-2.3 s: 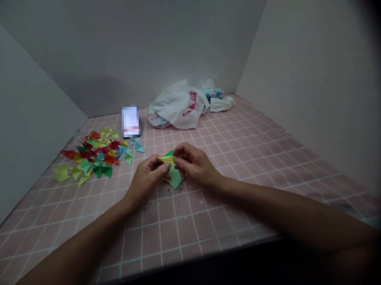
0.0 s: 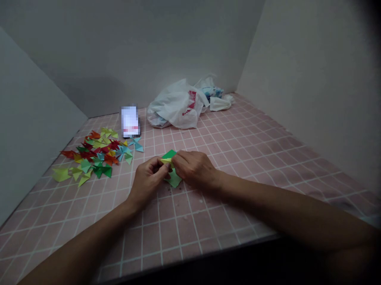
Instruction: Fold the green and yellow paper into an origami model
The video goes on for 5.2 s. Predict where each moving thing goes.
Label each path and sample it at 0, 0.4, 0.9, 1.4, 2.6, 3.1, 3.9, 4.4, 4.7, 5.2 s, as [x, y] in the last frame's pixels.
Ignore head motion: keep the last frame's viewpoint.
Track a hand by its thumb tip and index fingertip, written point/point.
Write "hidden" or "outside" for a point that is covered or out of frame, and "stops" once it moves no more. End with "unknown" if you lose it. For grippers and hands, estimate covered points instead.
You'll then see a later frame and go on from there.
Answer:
right hand: [174, 163]/[176, 168] [172, 163]/[173, 166] [173, 163]/[174, 167] [173, 164]/[175, 168] [174, 164]/[175, 167] [171, 166]/[173, 170] [175, 153]/[175, 160] [171, 159]/[175, 166] [170, 159]/[175, 168] [170, 164]/[177, 171]

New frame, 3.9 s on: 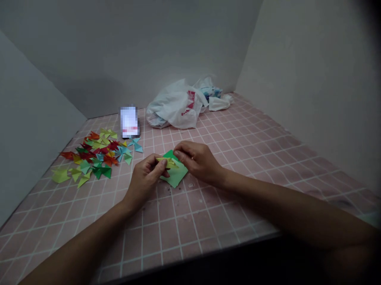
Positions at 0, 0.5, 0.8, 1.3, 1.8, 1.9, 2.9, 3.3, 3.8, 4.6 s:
right hand: [174, 153]/[175, 160] [171, 159]/[174, 166] [170, 159]/[174, 168] [169, 164]/[177, 170] [169, 167]/[176, 169] [170, 168]/[177, 169] [169, 163]/[176, 168] [171, 161]/[178, 166] [170, 160]/[175, 164] [170, 160]/[175, 164]

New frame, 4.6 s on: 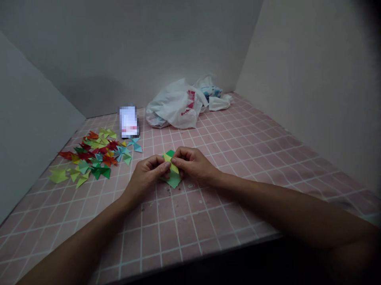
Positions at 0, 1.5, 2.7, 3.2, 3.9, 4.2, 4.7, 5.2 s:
yellow origami paper: [171, 163] [170, 172] [169, 157] [169, 168] stops
left hand: [171, 163]/[168, 170] [170, 161]/[169, 168] [168, 159]/[163, 163] [171, 161]/[168, 167] stops
right hand: [169, 161]/[175, 164] [169, 166]/[175, 173] [172, 155]/[176, 158] [172, 165]/[176, 167] stops

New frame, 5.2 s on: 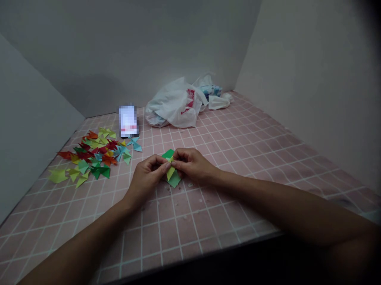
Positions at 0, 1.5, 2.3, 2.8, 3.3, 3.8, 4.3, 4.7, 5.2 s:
yellow origami paper: [170, 169] [170, 172] [169, 174] [169, 164] [167, 161] [164, 160] [165, 159] [164, 153] [170, 160]
left hand: [173, 164]/[169, 168] [175, 167]/[169, 171] [175, 169]/[168, 172] [171, 162]/[164, 165] [169, 160]/[165, 155] [166, 157]/[165, 153] [163, 155]/[160, 150] [165, 157]/[162, 160] [171, 162]/[170, 165]
right hand: [170, 164]/[174, 166] [171, 163]/[174, 164] [171, 159]/[173, 164] [174, 162]/[174, 166] [173, 161]/[174, 164] [171, 158]/[175, 165] [171, 160]/[176, 164] [171, 153]/[174, 158] [171, 156]/[174, 159]

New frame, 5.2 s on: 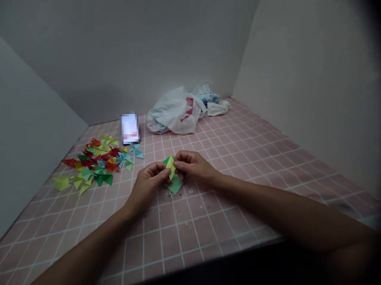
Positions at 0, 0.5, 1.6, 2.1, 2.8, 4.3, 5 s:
yellow origami paper: [171, 167] [168, 165] [171, 166] [170, 166] [168, 165] [169, 165] [162, 163]
left hand: [172, 169]/[171, 171] [169, 168]/[168, 171] [171, 170]/[169, 174] [169, 172]/[172, 175] [170, 170]/[165, 164] [167, 168]/[167, 169] [163, 165]/[159, 170]
right hand: [172, 163]/[175, 166] [169, 170]/[171, 165] [171, 163]/[176, 169] [169, 166]/[172, 168] [170, 166]/[173, 168] [169, 166]/[174, 168] [167, 172]/[172, 174]

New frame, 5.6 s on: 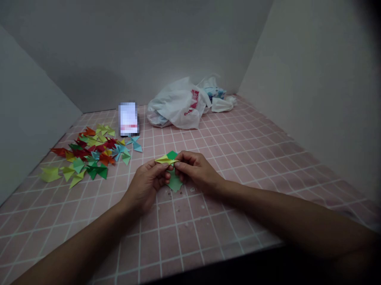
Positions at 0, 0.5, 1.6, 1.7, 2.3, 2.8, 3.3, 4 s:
yellow origami paper: [166, 161] [165, 160] [167, 159] [167, 159] [167, 160] [167, 162] [176, 163] [172, 165]
left hand: [173, 165]/[170, 166] [171, 165]/[170, 164] [173, 165]/[169, 169] [173, 165]/[168, 169] [172, 165]/[164, 173] [168, 168]/[163, 172] [171, 169]/[170, 173] [170, 165]/[167, 170]
right hand: [173, 164]/[177, 168] [176, 160]/[176, 168] [170, 167]/[176, 171] [171, 166]/[176, 172] [168, 168]/[176, 174] [174, 158]/[174, 159] [173, 167]/[173, 165] [175, 163]/[179, 167]

